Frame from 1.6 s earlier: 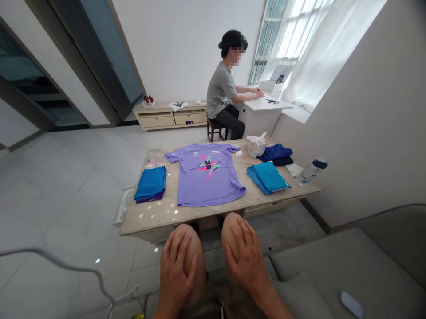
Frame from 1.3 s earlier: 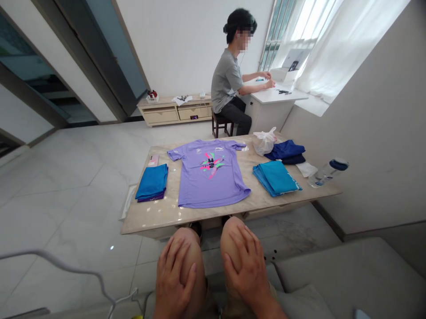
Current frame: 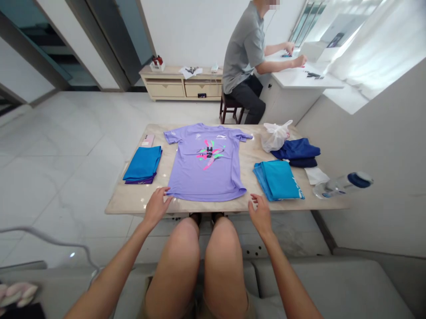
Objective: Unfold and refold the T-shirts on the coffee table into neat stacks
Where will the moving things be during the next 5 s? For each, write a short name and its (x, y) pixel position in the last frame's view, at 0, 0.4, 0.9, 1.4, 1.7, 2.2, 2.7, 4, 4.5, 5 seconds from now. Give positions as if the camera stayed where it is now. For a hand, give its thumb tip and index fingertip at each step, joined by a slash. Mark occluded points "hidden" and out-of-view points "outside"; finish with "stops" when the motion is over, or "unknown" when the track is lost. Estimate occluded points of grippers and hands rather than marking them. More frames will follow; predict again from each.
lavender printed T-shirt: (208, 161) (208, 161) (204, 177) (205, 172) (203, 176) (204, 186) (197, 186) (195, 185) (197, 187) (198, 187)
left hand: (171, 195)/(171, 190) (168, 193)/(167, 194) (159, 210)/(157, 207) (181, 179)/(178, 170) (181, 182)/(179, 173) (173, 207)/(173, 200) (170, 191)/(171, 179) (164, 195)/(168, 186) (165, 195)/(170, 184) (165, 194)/(170, 183)
right hand: (250, 200)/(250, 195) (251, 191)/(251, 193) (252, 217)/(249, 213) (229, 185)/(235, 175) (228, 186)/(234, 176) (238, 210)/(239, 204) (250, 165)/(251, 160) (234, 155)/(238, 160) (256, 166)/(258, 171) (253, 173)/(255, 172)

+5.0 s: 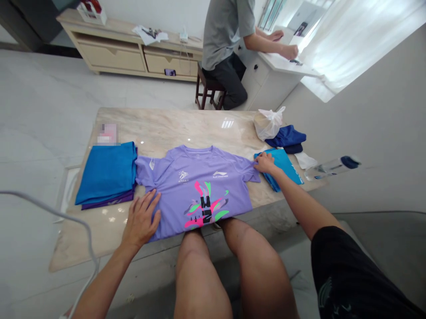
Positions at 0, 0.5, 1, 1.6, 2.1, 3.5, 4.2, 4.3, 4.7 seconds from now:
lavender printed T-shirt: (198, 191) (198, 191) (196, 191) (197, 191) hidden (209, 187) stops

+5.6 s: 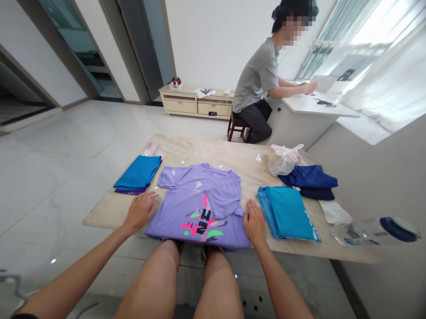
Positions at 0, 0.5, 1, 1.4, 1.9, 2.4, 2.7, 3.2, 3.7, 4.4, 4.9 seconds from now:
lavender printed T-shirt: (200, 205) (201, 205) (206, 206) (207, 205) (207, 204) (209, 203) (210, 203) (209, 204) (205, 207) stops
left hand: (154, 202)/(160, 194) (173, 176)/(170, 172) (191, 190)/(196, 180) (190, 198)/(190, 192) (187, 202)/(186, 197) (188, 195)/(186, 196) (198, 197)/(195, 197) (207, 190)/(207, 191) (172, 283)/(186, 271) (121, 313)/(137, 280) (115, 297)/(134, 273)
right hand: (247, 212)/(245, 201) (247, 212)/(245, 201) (247, 212)/(246, 202) (247, 211)/(246, 202) (247, 212)/(247, 201) (247, 212)/(246, 201) (247, 212)/(246, 201) (247, 212)/(246, 201) (250, 203)/(246, 199) outside/(216, 283) (202, 316)/(211, 281)

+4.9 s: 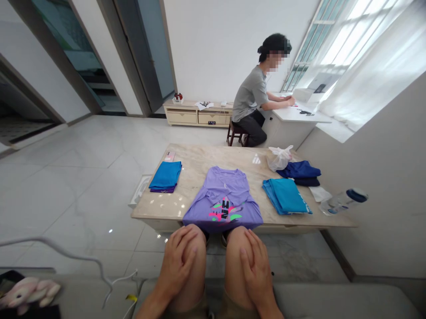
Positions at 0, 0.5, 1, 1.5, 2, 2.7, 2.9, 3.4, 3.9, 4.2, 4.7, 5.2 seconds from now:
lavender printed T-shirt: (224, 198) (224, 198) (224, 198) (221, 198) (220, 180) (217, 198) (217, 185) stops
left hand: (190, 243)/(195, 232) (200, 209)/(202, 204) (202, 185)/(200, 183) (207, 170)/(205, 171) (201, 161)/(199, 160) (206, 195)/(204, 185) (209, 183)/(207, 174) (205, 240)/(212, 231) (199, 249)/(202, 232) (193, 244)/(197, 229) (187, 244)/(194, 228) (239, 194)/(237, 190)
right hand: (244, 250)/(245, 233) (249, 218)/(245, 211) (249, 190)/(248, 189) (241, 173)/(241, 173) (245, 166)/(246, 166) (233, 198)/(235, 188) (234, 186)/(236, 178) (245, 255)/(247, 234) (253, 253)/(254, 235) (250, 230)/(244, 225) (246, 189)/(252, 191) (246, 198)/(249, 199)

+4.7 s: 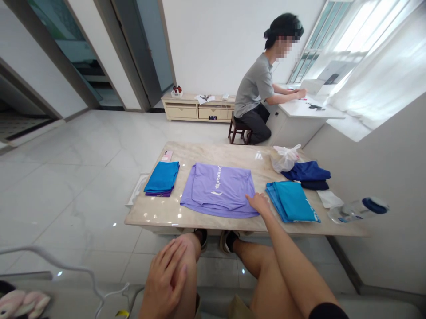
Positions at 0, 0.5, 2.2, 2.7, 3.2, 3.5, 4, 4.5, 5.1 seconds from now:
lavender printed T-shirt: (220, 190) (218, 189) (212, 196) (212, 198) (214, 198) (217, 198) (216, 202) (218, 195) (227, 184)
left hand: (180, 264)/(188, 245) (240, 200)/(238, 195) (211, 193)/(212, 197) (196, 194)/(191, 192) (208, 187)/(203, 195) (212, 189)/(206, 195) (207, 194)/(204, 196) (210, 180)/(205, 185) (212, 171)/(204, 175)
right hand: (248, 193)/(254, 195) (248, 202)/(251, 202) (230, 173)/(230, 175) (228, 191)/(227, 192) (222, 196)/(226, 199) (223, 193)/(227, 196) (228, 197)/(231, 200) (234, 185)/(234, 187) (250, 171)/(251, 175)

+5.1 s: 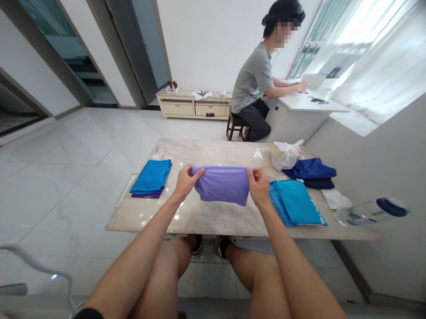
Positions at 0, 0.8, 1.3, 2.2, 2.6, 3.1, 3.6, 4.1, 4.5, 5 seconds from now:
lavender printed T-shirt: (222, 184) (219, 201) (257, 207) (301, 201) stops
left hand: (204, 169)/(196, 174) (203, 185)/(204, 185) (209, 246)/(211, 242) (196, 247)/(194, 247) (198, 247)/(197, 254) (177, 251)/(179, 260) (143, 255)/(154, 255) (157, 252)/(159, 258) (147, 255)/(152, 260) (163, 243)/(162, 258)
right hand: (248, 169)/(249, 173) (228, 196)/(231, 196) (267, 198)/(270, 195) (313, 240)/(317, 238) (266, 270)/(259, 257) (238, 259)/(236, 259) (242, 263)/(237, 259) (244, 264)/(242, 259) (236, 263)/(243, 257) (197, 203)/(203, 200)

